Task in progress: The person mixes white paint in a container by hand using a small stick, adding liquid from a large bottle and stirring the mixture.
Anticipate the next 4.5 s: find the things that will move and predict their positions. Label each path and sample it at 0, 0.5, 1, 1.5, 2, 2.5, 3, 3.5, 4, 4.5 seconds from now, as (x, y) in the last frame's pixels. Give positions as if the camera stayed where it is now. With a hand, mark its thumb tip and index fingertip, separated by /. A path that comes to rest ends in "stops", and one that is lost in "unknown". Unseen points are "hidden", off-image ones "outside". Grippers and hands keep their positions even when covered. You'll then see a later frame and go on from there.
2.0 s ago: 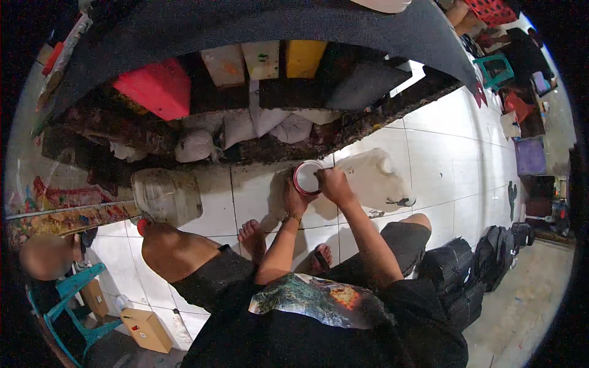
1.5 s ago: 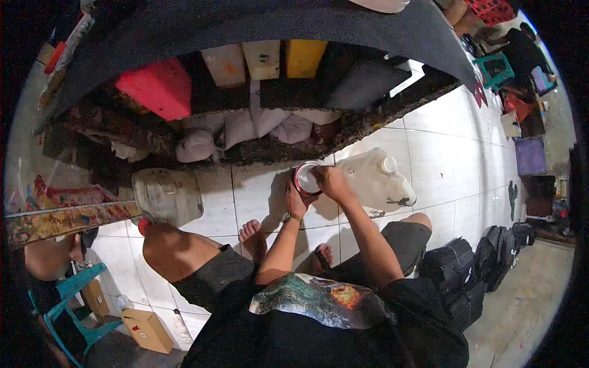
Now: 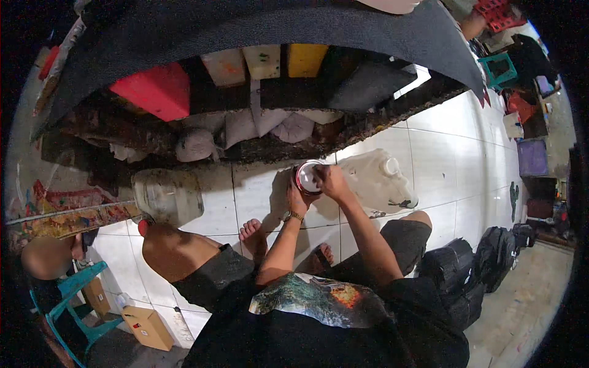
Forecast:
small stirring stick: (317, 178) (320, 179) (319, 169) (324, 181) (322, 173) (334, 175) (325, 179) (318, 172) (322, 174) (304, 168)
left hand: (314, 188)/(299, 170) (325, 194)/(299, 169) (323, 191)/(298, 167) (322, 186)/(304, 170) (309, 183)/(299, 168) (326, 191)/(304, 166) (320, 191)/(302, 169) (324, 194)/(295, 168) (310, 181)/(303, 169) (305, 189)/(274, 167)
right hand: (316, 176)/(319, 177) (322, 180)/(324, 180) (318, 168)/(320, 173) (323, 177)/(328, 182) (324, 172)/(328, 180) (352, 183)/(353, 183) (329, 182)/(331, 181) (318, 175)/(316, 174) (320, 171)/(323, 175) (394, 187)/(416, 177)

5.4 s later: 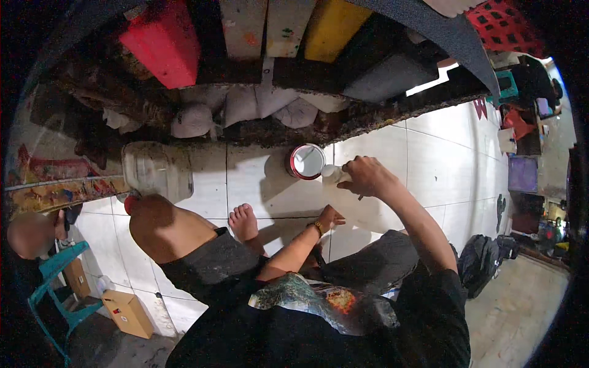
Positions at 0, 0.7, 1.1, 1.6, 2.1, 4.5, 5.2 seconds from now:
large white plastic jerrycan: (362, 200) (362, 199) (361, 198) (361, 198) (361, 197) (383, 162) (383, 162)
left hand: (342, 206)/(348, 207) (343, 203)/(358, 211) (345, 203)/(360, 211) (346, 202)/(362, 209) (340, 200)/(355, 204) (321, 181)/(303, 155) (306, 175)/(303, 156)
right hand: (343, 185)/(350, 176) (332, 178)/(336, 163) (332, 180)/(336, 163) (332, 178)/(334, 163) (332, 177)/(336, 163) (307, 158)/(309, 158) (314, 162)/(316, 160)

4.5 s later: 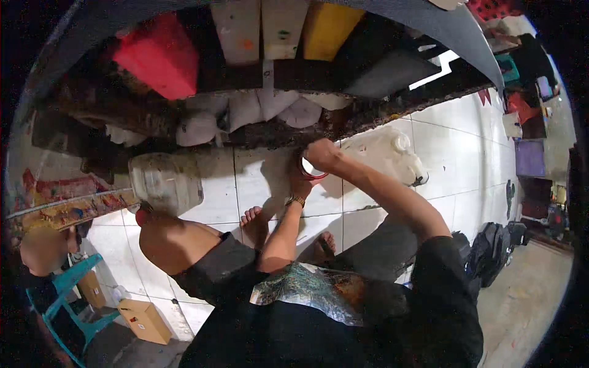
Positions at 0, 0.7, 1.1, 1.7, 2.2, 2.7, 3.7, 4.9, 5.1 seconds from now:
left hand: (327, 178)/(306, 153) (312, 173)/(307, 154) (326, 177)/(308, 153) (325, 177)/(304, 151) (326, 180)/(305, 153) (326, 179)/(306, 153) (315, 175)/(295, 150) (320, 180)/(295, 152) (326, 180)/(305, 150)
right hand: (311, 156)/(313, 156) (318, 160)/(320, 158) (322, 161)/(324, 159) (313, 162)/(315, 157) (319, 161)/(322, 158) (316, 163)/(318, 159) (307, 152)/(308, 152) (314, 165)/(316, 161) (316, 155)/(320, 152)

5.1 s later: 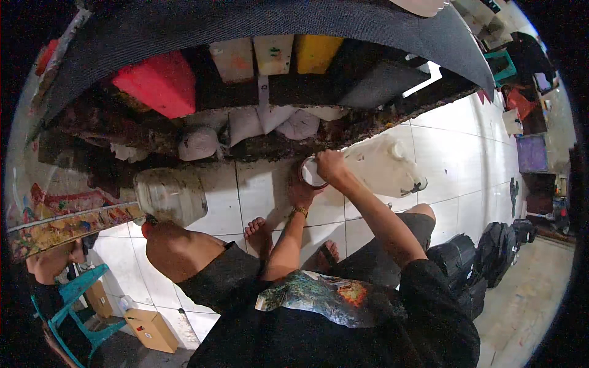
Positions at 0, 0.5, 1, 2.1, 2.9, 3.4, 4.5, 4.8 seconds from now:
small stirring stick: (316, 160) (315, 161) (315, 163) (317, 166) (314, 167) (321, 162) (315, 172) (320, 170)

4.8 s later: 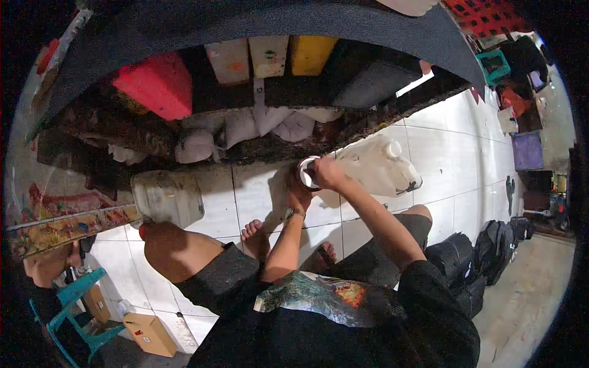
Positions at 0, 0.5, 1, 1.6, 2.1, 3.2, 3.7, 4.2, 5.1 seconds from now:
small stirring stick: (310, 170) (310, 162) (309, 164) (325, 171) (332, 171) (309, 164) (307, 175) (313, 164) (305, 161)
left hand: (317, 179)/(305, 163) (296, 177)/(295, 165) (283, 178)/(293, 167) (319, 189)/(299, 166) (322, 194)/(302, 168) (283, 176)/(295, 164) (316, 188)/(295, 167) (319, 190)/(296, 165) (314, 189)/(288, 164)
right hand: (313, 172)/(317, 169) (311, 169)/(315, 167) (310, 176)/(314, 174) (335, 175)/(338, 174) (350, 174)/(349, 172) (311, 171)/(313, 171) (310, 173)/(313, 174) (314, 167)/(316, 166) (306, 168)/(306, 166)

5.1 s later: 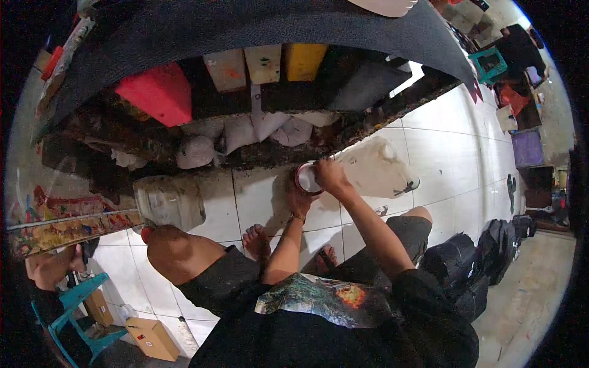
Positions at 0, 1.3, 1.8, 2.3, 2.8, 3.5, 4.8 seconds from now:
small red paint can: (310, 178) (311, 178) (318, 180) (314, 180) (322, 182) (312, 179) (318, 182)
small stirring stick: (315, 167) (322, 170) (330, 177) (333, 176) (331, 182) (323, 173) (328, 182)
left hand: (323, 195)/(299, 170) (310, 186)/(303, 173) (326, 193)/(310, 170) (326, 192)/(307, 172) (318, 188)/(314, 177) (295, 185)/(304, 175) (323, 192)/(313, 175)
right hand: (316, 174)/(316, 172) (322, 170)/(324, 170) (342, 179)/(342, 178) (351, 181)/(351, 180) (332, 184)/(335, 185) (324, 176)/(326, 175) (329, 181)/(332, 183)

